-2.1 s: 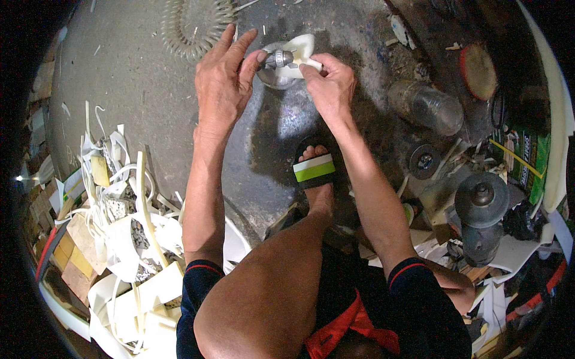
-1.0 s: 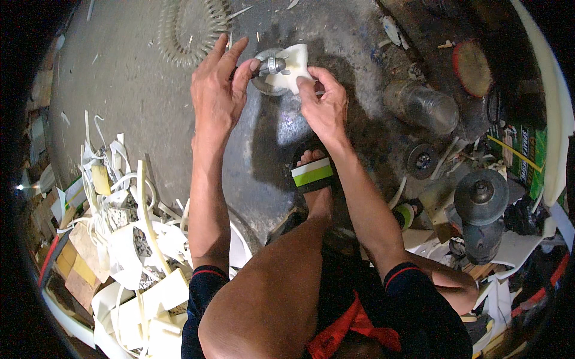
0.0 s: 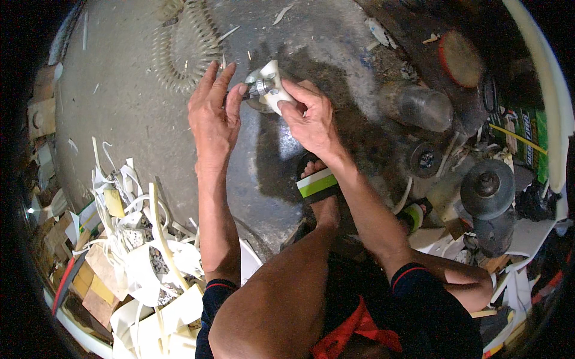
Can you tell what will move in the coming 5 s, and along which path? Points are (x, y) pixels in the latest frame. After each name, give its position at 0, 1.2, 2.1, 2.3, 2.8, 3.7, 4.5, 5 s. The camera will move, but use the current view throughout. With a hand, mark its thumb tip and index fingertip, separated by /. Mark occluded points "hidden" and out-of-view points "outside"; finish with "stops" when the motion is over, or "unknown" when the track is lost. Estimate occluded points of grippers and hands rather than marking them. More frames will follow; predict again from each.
small square white foam pad: (274, 85) (276, 91) (281, 80) (275, 84) (271, 87) (270, 88) (302, 103) (313, 91)
right hand: (283, 104)/(283, 81) (286, 90)/(277, 80) (295, 82)/(295, 76) (287, 79)/(286, 77) (276, 81)/(279, 82) (274, 81)/(272, 84) (307, 100)/(306, 103) (321, 96)/(321, 91)

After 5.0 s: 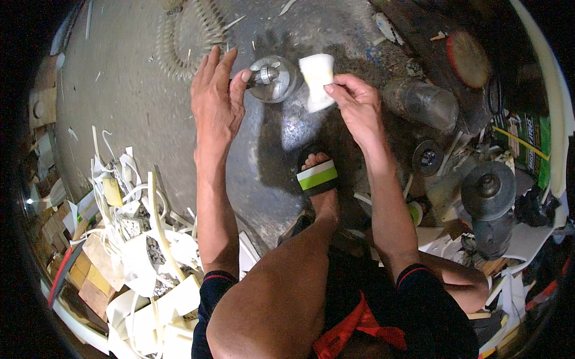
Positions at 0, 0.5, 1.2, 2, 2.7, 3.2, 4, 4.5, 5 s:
small square white foam pad: (317, 82) (283, 77) stops
long curved white foam scrap: hidden hidden hidden hidden hidden hidden (438, 221) (480, 263) (373, 71)
left hand: (248, 71)/(233, 50) (246, 71)/(232, 50) (249, 72)/(235, 50) (250, 72)/(235, 50) (237, 71)/(225, 48) (186, 109)/(176, 95) (199, 228)/(185, 210) outside/(130, 343) (172, 351)/(158, 326)
right hand: (325, 88)/(325, 83) (293, 79)/(291, 78) (287, 82)/(291, 70) (299, 81)/(297, 79) (322, 83)/(320, 78) (391, 162)/(396, 150) (437, 231)/(454, 212) (474, 274)/(491, 267) (377, 107)/(381, 94)

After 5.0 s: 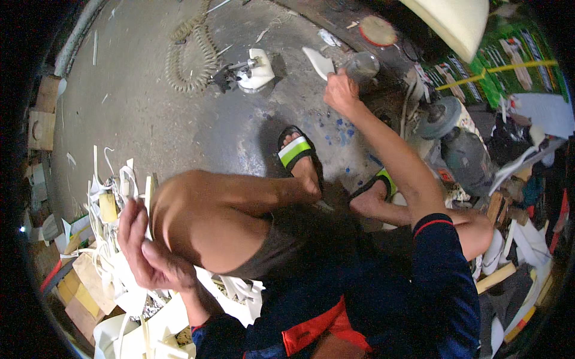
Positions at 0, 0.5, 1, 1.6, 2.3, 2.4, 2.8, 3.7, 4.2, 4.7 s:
long curved white foam scrap: (322, 65) (301, 69) (303, 75) (335, 109) (308, 59) (311, 72) (330, 111) (321, 125) (301, 55) (294, 69)
left hand: (139, 243)/(138, 209) (156, 275)/(139, 228) (184, 299)/(138, 251) (159, 291)/(144, 239) (188, 283)/(137, 251) (189, 284)/(140, 255) (175, 281)/(141, 251) (158, 286)/(135, 238) (161, 245)/(139, 227) (162, 258)/(142, 230)
right hand: (330, 89)/(331, 81) (293, 81)/(298, 72) (318, 88)/(314, 82) (353, 114)/(343, 108) (311, 75)/(309, 70) (315, 89)/(313, 86) (329, 128)/(326, 122) (321, 131)/(320, 127) (299, 65)/(300, 66) (283, 78)/(285, 79)

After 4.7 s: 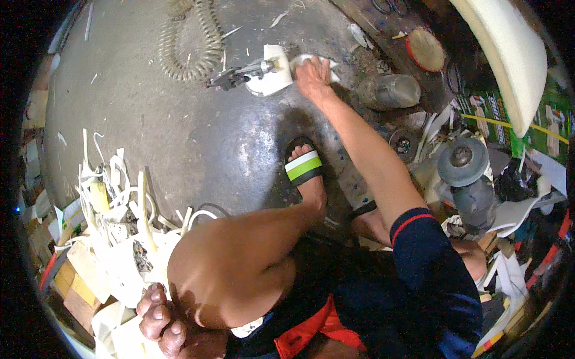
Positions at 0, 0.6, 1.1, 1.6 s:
long curved white foam scrap: (313, 66) (367, 138) (400, 158) (384, 155)
left hand: (187, 337)/(166, 326) (190, 347)/(180, 310) (180, 327)/(177, 295) (140, 304)/(130, 267)
right hand: (299, 74)/(301, 75) (371, 148)/(371, 138) (406, 163)/(411, 157) (389, 156)/(393, 149)

